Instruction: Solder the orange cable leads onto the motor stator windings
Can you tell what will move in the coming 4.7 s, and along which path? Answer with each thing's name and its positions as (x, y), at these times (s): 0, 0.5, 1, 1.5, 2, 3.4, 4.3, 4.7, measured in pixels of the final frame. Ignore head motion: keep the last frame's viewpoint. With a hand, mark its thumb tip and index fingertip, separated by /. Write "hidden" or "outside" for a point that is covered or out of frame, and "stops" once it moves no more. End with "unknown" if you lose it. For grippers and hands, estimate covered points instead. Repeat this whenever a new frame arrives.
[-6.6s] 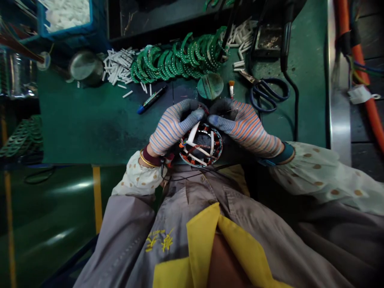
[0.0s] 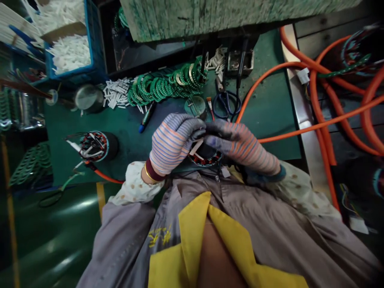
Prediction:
black soldering iron: (243, 54) (243, 54) (243, 54) (243, 54) (243, 54) (243, 54) (261, 88) (271, 108)
left hand: (205, 129)/(199, 128) (188, 109)/(184, 107) (195, 112)/(187, 113) (198, 114)/(190, 114) (203, 114)/(194, 116) (192, 102)/(191, 100) (213, 142)/(219, 140) (207, 122)/(200, 125)
right hand: (204, 144)/(198, 139) (193, 123)/(195, 126) (193, 123)/(195, 125) (195, 124)/(194, 126) (206, 136)/(205, 134) (208, 122)/(202, 112) unknown

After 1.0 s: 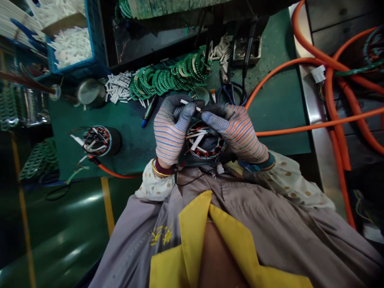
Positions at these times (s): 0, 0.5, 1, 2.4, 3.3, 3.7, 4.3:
black soldering iron: (250, 42) (250, 42) (250, 42) (250, 42) (269, 73) (281, 93) (219, 130)
left hand: (197, 101)/(189, 104) (201, 103)/(193, 105) (206, 104)/(197, 108) (194, 93)/(194, 92) (216, 134)/(222, 132) (210, 113)/(202, 118) (201, 108)/(196, 113)
right hand: (196, 112)/(197, 116) (197, 114)/(196, 118) (209, 127)/(208, 126) (211, 114)/(205, 105) unknown

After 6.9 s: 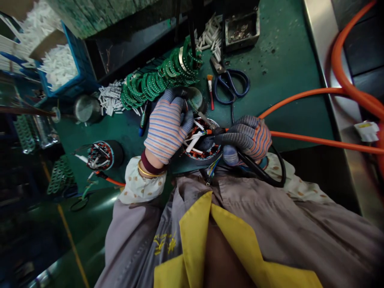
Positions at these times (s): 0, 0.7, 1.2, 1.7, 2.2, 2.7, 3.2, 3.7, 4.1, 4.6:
black soldering iron: (239, 152) (237, 151) (235, 151) (235, 151) (283, 134) (273, 45) (234, 117) (221, 114) (229, 130) (239, 150)
left hand: (190, 113)/(186, 112) (197, 111)/(186, 110) (190, 114)/(182, 112) (190, 110)/(184, 109) (186, 108)/(181, 111) (184, 107)/(181, 110) (190, 109)/(186, 111) (193, 109)/(189, 112) (193, 104)/(188, 106) (193, 109)/(189, 109)
right hand: (213, 150)/(211, 143) (215, 149)/(207, 141) (211, 144)/(203, 139) (214, 142)/(202, 137) (282, 139)/(268, 134) (256, 76)/(242, 69) (213, 115)/(205, 107) (202, 108)/(198, 96) unknown

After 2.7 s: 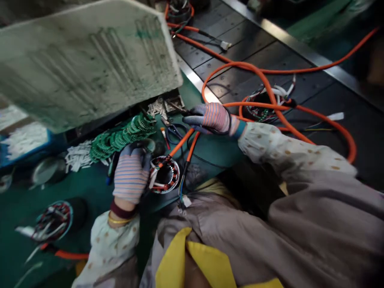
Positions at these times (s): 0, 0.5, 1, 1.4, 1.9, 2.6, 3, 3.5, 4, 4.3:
black soldering iron: (193, 114) (184, 154) (179, 154) (186, 164) (197, 179) (178, 157) (178, 158) (193, 177) (181, 156) (176, 158)
left hand: (147, 154)/(146, 156) (152, 155)/(150, 157) (155, 154)/(152, 157) (153, 151)/(151, 153) (154, 154)/(152, 155) (151, 153)/(150, 155) (153, 150)/(151, 152) (153, 153)/(148, 155) (151, 154)/(148, 155) (150, 151)/(146, 151)
right hand: (190, 129)/(183, 125) (167, 156)/(163, 152) (161, 152)/(158, 144) unknown

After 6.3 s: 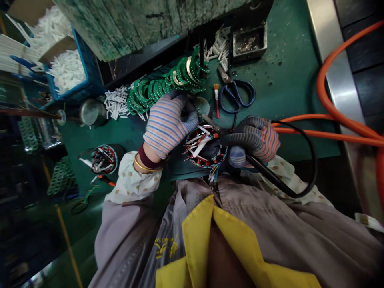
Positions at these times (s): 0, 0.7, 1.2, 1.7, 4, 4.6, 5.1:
black soldering iron: (246, 157) (315, 38) (260, 16) stops
blue-handled scissors: (233, 91) (233, 91) (230, 93) (236, 115) (237, 89) stops
curved green circuit board: (188, 98) (191, 101) (187, 100) (180, 106) hidden hidden hidden
left hand: (190, 114)/(186, 114) (190, 111)/(188, 112) (195, 109)/(190, 112) (177, 116)/(176, 112) (144, 117)/(143, 121) (139, 122)/(138, 117) (163, 85)/(163, 77)
right hand: (210, 150)/(213, 144) (265, 18)/(259, 5) (229, 103)/(232, 89) (228, 117)/(225, 102) unknown

